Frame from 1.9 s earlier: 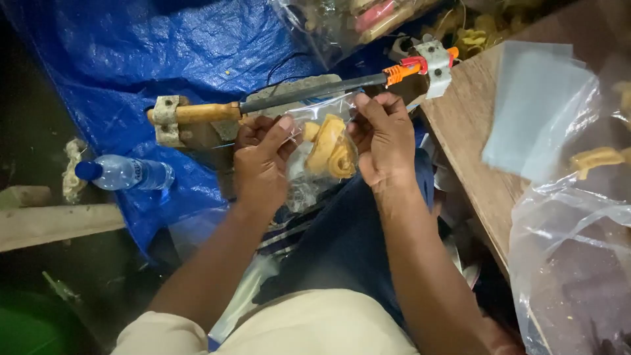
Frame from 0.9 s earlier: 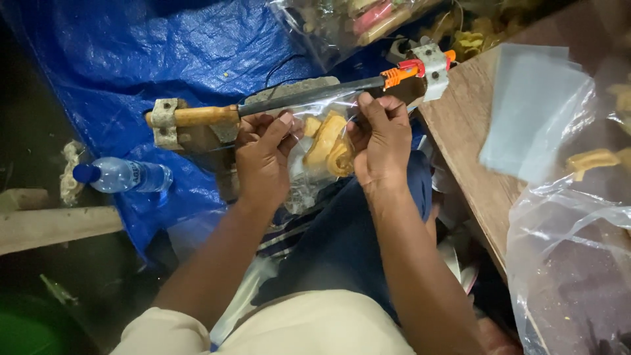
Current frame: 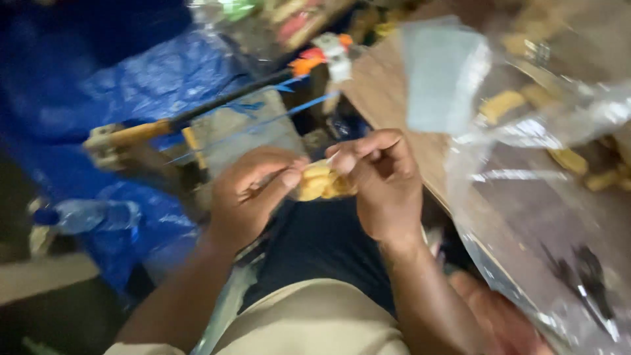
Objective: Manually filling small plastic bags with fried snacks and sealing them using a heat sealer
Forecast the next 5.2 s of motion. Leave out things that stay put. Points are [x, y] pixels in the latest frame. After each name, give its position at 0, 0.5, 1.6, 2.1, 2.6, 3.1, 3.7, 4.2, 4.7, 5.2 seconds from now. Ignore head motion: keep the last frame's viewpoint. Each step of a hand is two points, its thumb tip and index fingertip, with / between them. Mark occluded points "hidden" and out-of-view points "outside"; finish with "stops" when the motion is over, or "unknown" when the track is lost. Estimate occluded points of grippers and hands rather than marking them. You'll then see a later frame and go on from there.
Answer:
small clear snack bag: [321, 181] outside hidden hidden hidden hidden hidden hidden hidden hidden
small clear snack bag: hidden hidden [496, 82] [503, 317] [505, 318] [492, 297] [513, 289] [541, 288] [530, 288] [523, 305]
small black and metal tongs: [584, 281] [584, 281] [584, 281] [584, 281] [584, 281] [582, 285] outside outside [512, 351] [487, 348]
wide ridged yellow snack piece: hidden hidden hidden hidden hidden hidden outside [579, 343] [520, 305] [486, 298]
left hand: [303, 180]/[299, 163] [463, 275]/[476, 257] [469, 98]/[474, 96] [532, 312]/[506, 300] [510, 310]/[509, 305] [491, 273]/[488, 276] [504, 270]/[500, 268] [524, 276]/[530, 266] [521, 286]/[538, 288] [504, 316]/[537, 291]
right hand: [339, 160]/[364, 150] outside [531, 349]/[532, 338] [504, 321]/[515, 317] [502, 320]/[514, 315] [598, 309]/outside outside outside outside outside

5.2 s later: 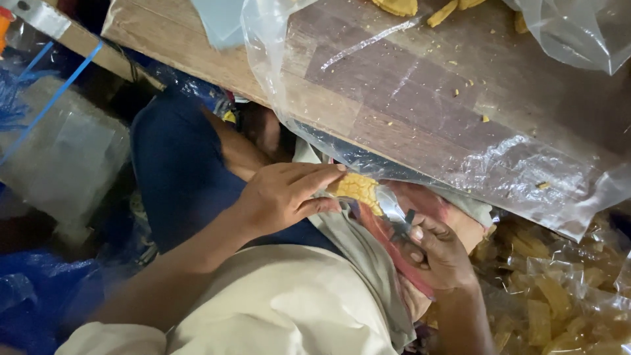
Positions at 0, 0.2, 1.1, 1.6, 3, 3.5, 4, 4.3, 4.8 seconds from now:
small clear snack bag: [340, 187] [341, 190] [310, 204] [311, 198] [306, 206] [328, 190] [323, 202] [304, 188] [301, 193]
small black and metal tongs: [402, 224] [405, 219] [435, 178] [394, 149] [471, 200] [406, 204] [403, 214] [470, 109] [475, 7]
wide ridged yellow snack piece: [355, 188] [355, 191] [305, 206] [311, 203] [302, 210] [312, 196] [303, 202] [290, 208] [289, 203]
curved yellow snack piece: [396, 6] [396, 6] [396, 6] [396, 6] [407, 159] [350, 179] [332, 206] [306, 188] [307, 191]
left hand: [334, 207]/[339, 167] [335, 203]/[343, 173] [322, 175]/[332, 160] [310, 201]/[327, 165] [300, 234]/[308, 187] [310, 208]/[315, 168] [318, 224]/[322, 181] [291, 196]/[308, 172] [298, 227]/[304, 171]
right hand: [419, 232]/[411, 229] [423, 232]/[414, 216] [452, 193]/[430, 168] [355, 177]/[373, 142] [475, 223]/[488, 187] [431, 217]/[434, 192] [429, 244]/[425, 204] [472, 135]/[487, 112] [470, 24]/[479, 30]

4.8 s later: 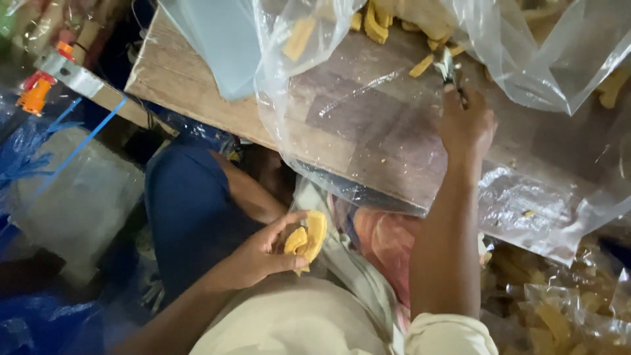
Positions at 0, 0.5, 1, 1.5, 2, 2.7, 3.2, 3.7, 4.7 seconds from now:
small clear snack bag: [308, 235] [309, 210] [339, 222] [351, 244] [352, 263] [322, 243] [335, 264] [335, 257] [301, 257]
small black and metal tongs: [450, 75] [447, 141] [504, 252] [425, 253] [399, 249] [465, 161] [482, 179] stops
wide ridged yellow snack piece: [297, 245] [295, 215] [321, 224] [334, 248] [324, 265] [304, 271] [314, 294] [308, 260] [290, 278]
curved yellow snack piece: [315, 234] [316, 207] [354, 222] [362, 259] [347, 284] [327, 251] [344, 270] [341, 263] [308, 274]
long yellow snack piece: hidden [437, 108] [462, 210] [388, 238] [371, 262] [332, 213] [343, 241] [345, 241] [312, 236]
left hand: [307, 268]/[310, 214] [298, 236]/[305, 203] [323, 240]/[330, 199] [318, 262]/[346, 224] [332, 290]/[351, 243] [310, 240]/[329, 217] [323, 282]/[339, 237] [316, 276]/[317, 238] [304, 247]/[310, 227]
right hand: [448, 88]/[455, 91] [456, 163]/[457, 153] [522, 288]/[519, 271] [489, 283]/[455, 250] [469, 289]/[426, 257] [451, 210]/[447, 176] [360, 244]/[368, 233] [372, 247]/[372, 239] [345, 259]/[355, 193]

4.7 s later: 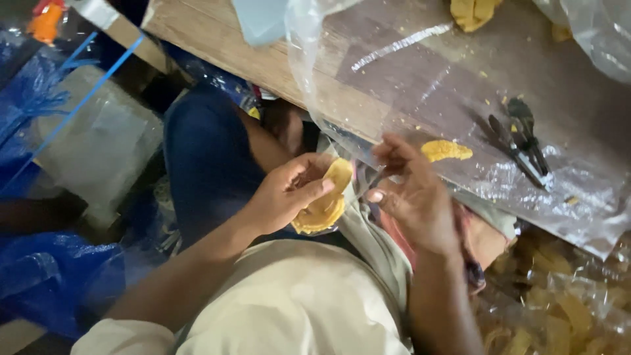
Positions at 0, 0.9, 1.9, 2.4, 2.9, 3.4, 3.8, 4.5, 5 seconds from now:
small clear snack bag: [323, 199] [145, 178] outside outside outside outside outside [125, 185] [331, 209]
wide ridged yellow snack piece: [310, 219] [139, 208] [61, 212] [30, 213] [25, 206] [14, 205] [30, 202] hidden hidden
curved yellow snack piece: [331, 214] [168, 205] [81, 196] [47, 193] [37, 181] [28, 179] [42, 176] hidden hidden
long yellow snack piece: [336, 179] [147, 161] outside outside outside outside outside [107, 168] hidden
left hand: [327, 189]/[335, 170] [94, 144]/[118, 126] outside outside outside outside outside [95, 170]/[77, 157] [328, 194]/[329, 178]
right hand: [372, 201]/[387, 137] [200, 120]/[203, 130] outside outside outside outside outside/[7, 90] [138, 140]/[168, 126] [341, 190]/[342, 185]

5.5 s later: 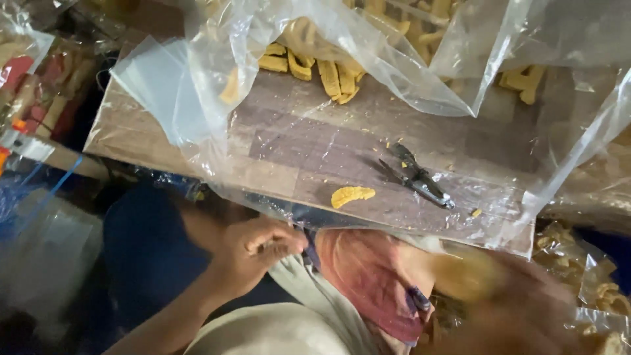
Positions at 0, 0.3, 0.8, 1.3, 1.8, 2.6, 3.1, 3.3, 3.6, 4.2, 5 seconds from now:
small clear snack bag: [465, 274] [471, 274] [480, 274] stops
small clear snack bag: hidden hidden hidden hidden [169, 110] [231, 256] [292, 245] [296, 244] [297, 248] [298, 256] [271, 255]
small black and metal tongs: [417, 176] [417, 176] [417, 176] [417, 176] [417, 176] [417, 176] [417, 176] [417, 176] [417, 176] [417, 176] [389, 125]
hooked yellow snack piece: [352, 195] [352, 195] [352, 195] [362, 184] [329, 107] stops
left hand: [295, 249]/[299, 243] [320, 291]/[336, 271] [285, 258]/[290, 248] [183, 178]/[188, 171] [180, 124]/[171, 120] [220, 226]/[218, 225] [286, 243]/[288, 244] [292, 259]/[289, 237] [282, 260]/[282, 252] [262, 286]/[264, 225] [258, 247]/[262, 243]
right hand: [410, 241]/[390, 228] [397, 254]/[390, 242] [337, 279]/[332, 266] [372, 224]/[376, 194] [404, 242]/[396, 235] [311, 302]/[324, 215] [301, 255]/[300, 242] [311, 238]/[305, 237] [310, 240]/[310, 238] [320, 242]/[320, 244] [379, 147]/[394, 126]

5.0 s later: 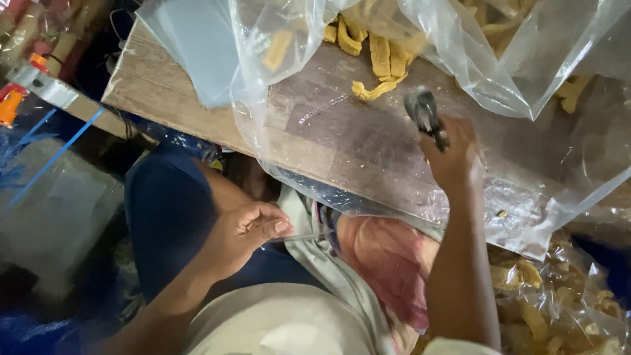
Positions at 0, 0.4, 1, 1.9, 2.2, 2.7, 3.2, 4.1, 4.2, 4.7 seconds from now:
small clear snack bag: [301, 235] [289, 226] [279, 236] [332, 243] [322, 249] [332, 249] [290, 257] [290, 236] [290, 238] [288, 226]
small black and metal tongs: [427, 118] [394, 130] [323, 127] [439, 255] [420, 265] [409, 251] [404, 120] [418, 123] [403, 117] [403, 123]
hooked yellow snack piece: [376, 91] [376, 91] [287, 132] [379, 237] [360, 261] [337, 242] [284, 254] [285, 228] [288, 232] [289, 219]
straight yellow snack piece: [381, 56] [381, 56] [381, 56] [381, 56] [381, 56] [381, 56] [381, 56] [381, 56] [381, 56] [380, 85]
left hand: [289, 225]/[292, 221] [271, 224]/[277, 223] [272, 225]/[276, 220] [327, 243]/[319, 239] [335, 262]/[337, 246] [325, 251]/[336, 235] [270, 232]/[293, 226] [285, 242]/[291, 219] [290, 248]/[297, 223] [296, 242]/[292, 201]
right hand: [417, 140]/[436, 120] [391, 151]/[403, 125] [344, 136]/[334, 116] [463, 273]/[454, 241] [446, 272]/[423, 248] [424, 265]/[411, 234] [392, 135]/[410, 123] [413, 141]/[426, 128] [400, 131]/[411, 123] [404, 139]/[412, 129]

